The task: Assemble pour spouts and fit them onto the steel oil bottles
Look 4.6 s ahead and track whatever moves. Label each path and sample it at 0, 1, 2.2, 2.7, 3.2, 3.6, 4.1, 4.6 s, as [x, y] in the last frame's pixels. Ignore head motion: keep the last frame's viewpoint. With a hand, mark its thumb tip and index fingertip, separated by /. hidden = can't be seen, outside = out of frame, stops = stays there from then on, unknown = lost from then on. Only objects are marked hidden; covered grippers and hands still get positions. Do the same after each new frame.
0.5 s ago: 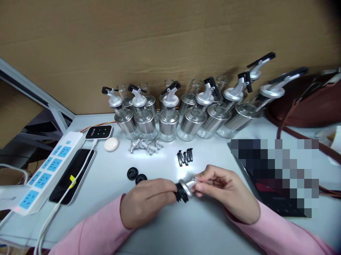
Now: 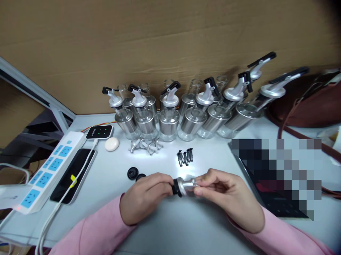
silver pour spout body: [184, 186] [185, 188] [184, 205] [186, 209] [186, 212] [186, 211] [186, 212] [186, 206]
black rubber stopper: [176, 188] [182, 188] [185, 194] [185, 198] [186, 200] [185, 200] [186, 201] [184, 194]
left hand: [171, 190]/[174, 195] [176, 199]/[184, 196] [182, 198]/[183, 181] [184, 204]/[181, 186] [181, 201]/[182, 191] [178, 196]/[180, 192] [178, 197]/[180, 196] [185, 210]/[178, 189]
right hand: [192, 190]/[201, 190] [180, 200]/[182, 180] [193, 201]/[186, 188] [192, 204]/[184, 191] [192, 207]/[183, 194] [193, 206]/[186, 197] [192, 207]/[187, 200] [192, 205]/[185, 191]

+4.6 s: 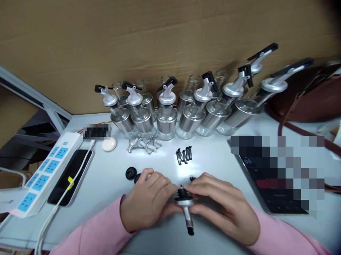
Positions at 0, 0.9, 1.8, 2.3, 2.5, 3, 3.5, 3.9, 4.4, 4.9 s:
silver pour spout body: [185, 207] [191, 208] [178, 184] [176, 182] [176, 182] [176, 180] [186, 189] [188, 191] stops
black rubber stopper: [183, 195] hidden [178, 195] [176, 191] [175, 191] [176, 190] [182, 200] stops
black spout lever: [178, 158] [178, 158] [178, 158] [181, 182] [182, 194] [185, 208] [194, 175] [190, 176] stops
left hand: [184, 211]/[177, 189] [180, 203]/[187, 203] [177, 196]/[178, 186] [173, 192]/[177, 183] [173, 192]/[177, 183] [175, 192]/[176, 182] [181, 199]/[184, 190] [180, 199]/[187, 193] [181, 199]/[186, 190] [182, 202]/[187, 190]
right hand: [191, 206]/[184, 191] [187, 192]/[186, 202] [187, 183]/[178, 170] [186, 197]/[181, 199] [184, 194]/[184, 192] [191, 202]/[191, 208] [199, 178]/[204, 181] [192, 181]/[201, 185] [191, 184]/[197, 181] [191, 184]/[195, 181]

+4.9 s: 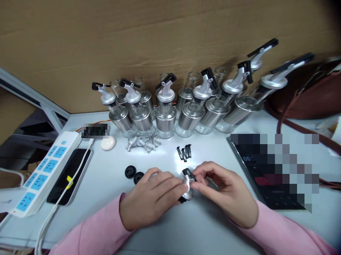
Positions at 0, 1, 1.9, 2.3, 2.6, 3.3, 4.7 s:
silver pour spout body: [188, 188] [186, 188] [183, 185] [183, 186] [181, 186] [177, 183] [176, 181]
black rubber stopper: [182, 200] [182, 200] [180, 197] [180, 198] [180, 198] [177, 194] [175, 192]
black spout lever: [189, 174] [188, 173] [182, 170] [181, 170] [180, 169] [162, 157] hidden
left hand: [181, 199]/[186, 187] [179, 196]/[184, 187] [178, 197]/[181, 185] [178, 199]/[181, 185] [179, 202]/[180, 185] [174, 198]/[180, 185] [173, 197]/[178, 185]
right hand: [190, 182]/[194, 179] [190, 183]/[187, 170] [187, 192]/[178, 164] [187, 194]/[179, 164] [188, 193]/[181, 170] [189, 188]/[183, 181] [185, 181]/[177, 174]

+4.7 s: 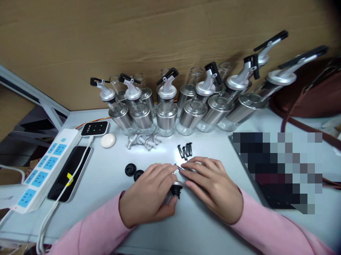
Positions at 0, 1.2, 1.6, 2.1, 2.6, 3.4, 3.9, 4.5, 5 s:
silver pour spout body: [176, 179] [182, 184] [186, 191] [186, 190] [185, 188] [185, 188] [185, 188] [182, 185] [182, 186]
black rubber stopper: [176, 191] [179, 196] [183, 204] [183, 202] [181, 201] [182, 202] [182, 201] stops
black spout lever: hidden [194, 170] [190, 171] [186, 173] [185, 173] [185, 172] [185, 172] [181, 170] [180, 171]
left hand: [174, 195]/[179, 183] [176, 192]/[182, 185] [180, 200]/[185, 192] [179, 199]/[186, 190] [177, 197]/[184, 187] [176, 197]/[182, 189] [177, 197]/[183, 188] [177, 198]/[180, 186] [176, 198]/[180, 187]
right hand: [186, 179]/[178, 172] [199, 176]/[204, 178] [194, 178]/[198, 179] [191, 181]/[200, 189] [190, 181]/[199, 190] [191, 182]/[199, 190] [192, 182]/[198, 189] [186, 195]/[182, 171] [188, 195]/[180, 175]

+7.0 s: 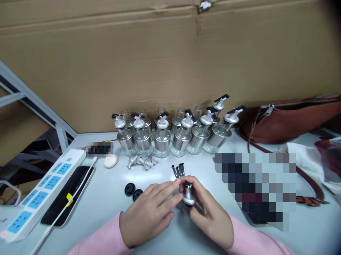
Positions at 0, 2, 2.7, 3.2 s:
silver pour spout body: [189, 196] [265, 158] [193, 191] [189, 169]
black rubber stopper: [188, 206] hidden hidden [188, 177]
black spout lever: [187, 184] hidden hidden [191, 156]
steel and glass oil bottle: [196, 119] [218, 179] [178, 222] [180, 227]
left hand: [170, 208]/[183, 196] [175, 216]/[196, 207] outside/[193, 233] outside/[196, 241]
right hand: [192, 209]/[180, 181] [266, 125]/[239, 124] [175, 172]/[172, 169] [187, 158]/[187, 156]

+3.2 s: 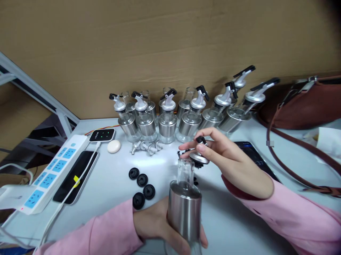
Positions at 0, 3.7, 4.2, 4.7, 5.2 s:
silver pour spout body: [199, 155] hidden [206, 146] [197, 148] [193, 156]
black rubber stopper: [198, 164] hidden [200, 153] [194, 158] [192, 166]
black spout lever: [201, 140] hidden [218, 138] [200, 139] [196, 145]
steel and glass oil bottle: [185, 211] [183, 207] [184, 210] [187, 214] [188, 218]
left hand: outside/[202, 226] outside/[201, 220] outside/[200, 220] outside/[204, 227] outside/[205, 242]

